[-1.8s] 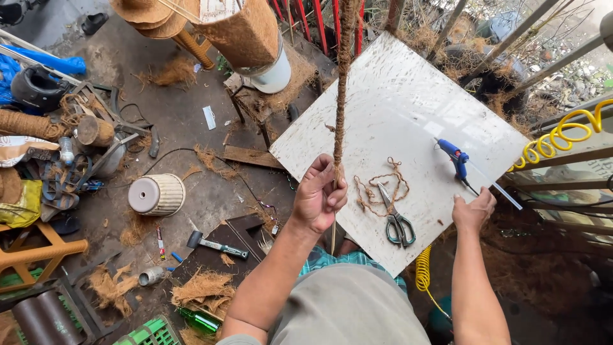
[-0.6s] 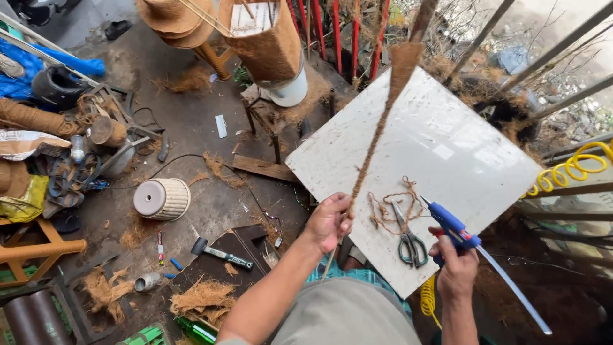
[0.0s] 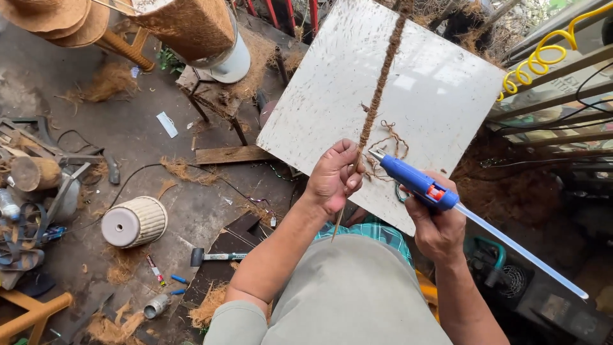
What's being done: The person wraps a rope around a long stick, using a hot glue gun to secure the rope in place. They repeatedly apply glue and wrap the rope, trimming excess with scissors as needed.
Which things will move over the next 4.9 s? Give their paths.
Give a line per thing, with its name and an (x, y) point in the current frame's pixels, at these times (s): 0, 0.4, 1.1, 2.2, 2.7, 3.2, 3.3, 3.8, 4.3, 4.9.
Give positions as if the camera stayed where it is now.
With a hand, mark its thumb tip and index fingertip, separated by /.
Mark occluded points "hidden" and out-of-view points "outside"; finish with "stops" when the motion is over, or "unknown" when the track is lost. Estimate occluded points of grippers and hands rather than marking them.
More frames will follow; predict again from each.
long stick wrapped in brown coir rope: (376, 99) (378, 94) (377, 90) (380, 91) (380, 88) (358, 86) (350, 88) (333, 98) (337, 89) (342, 82)
blue hot glue gun: (420, 184) (407, 174) (407, 165) (413, 162) (417, 161) (449, 120) (442, 117) (430, 108) stops
left hand: (356, 146)/(353, 153) (356, 139)/(353, 145) (355, 136)/(352, 142) (360, 135)/(357, 142) (360, 134)/(358, 141) (342, 143)/(339, 148) (335, 146)/(332, 151) (327, 154)/(326, 160) (327, 151)/(327, 156) (335, 130)/(331, 139)
right hand: (407, 196)/(419, 173) (397, 188)/(406, 169) (399, 177)/(407, 164) (406, 178)/(417, 158) (411, 178)/(421, 158) (440, 135)/(449, 126) (435, 130)/(445, 120) (425, 124)/(433, 109) (438, 156)/(447, 145) (385, 153)/(388, 152)

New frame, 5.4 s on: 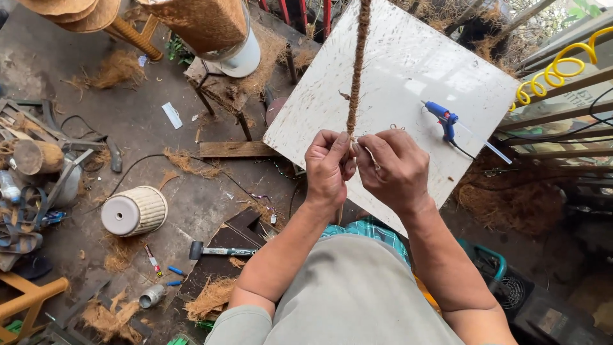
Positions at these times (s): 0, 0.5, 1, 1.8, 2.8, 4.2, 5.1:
long stick wrapped in brown coir rope: (355, 88) (350, 91) (350, 96) (360, 98) (365, 104) (352, 95) (366, 94)
left hand: (345, 132)/(344, 142) (341, 137)/(339, 147) (339, 141)/(339, 152) (341, 142)/(344, 154) (345, 152)/(346, 159) (335, 150)/(337, 156) (340, 159)/(340, 167)
right hand: (362, 140)/(360, 142) (361, 142)/(355, 146) (360, 141)/(357, 148) (356, 143)/(361, 149) (370, 145)/(362, 130) (378, 202)/(378, 196) (363, 166)/(353, 144)

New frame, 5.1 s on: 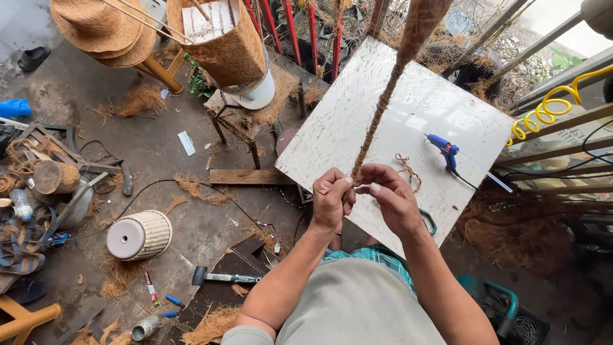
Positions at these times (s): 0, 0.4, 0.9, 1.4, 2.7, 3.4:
long stick wrapped in brown coir rope: (375, 123) (360, 118) stops
left hand: (351, 180)/(351, 187) (344, 172)/(344, 180) (342, 170)/(342, 179) (346, 172)/(343, 181) stops
right hand: (373, 186)/(364, 166) (354, 184)/(353, 160) (354, 176)/(359, 151) (351, 177)/(357, 153) stops

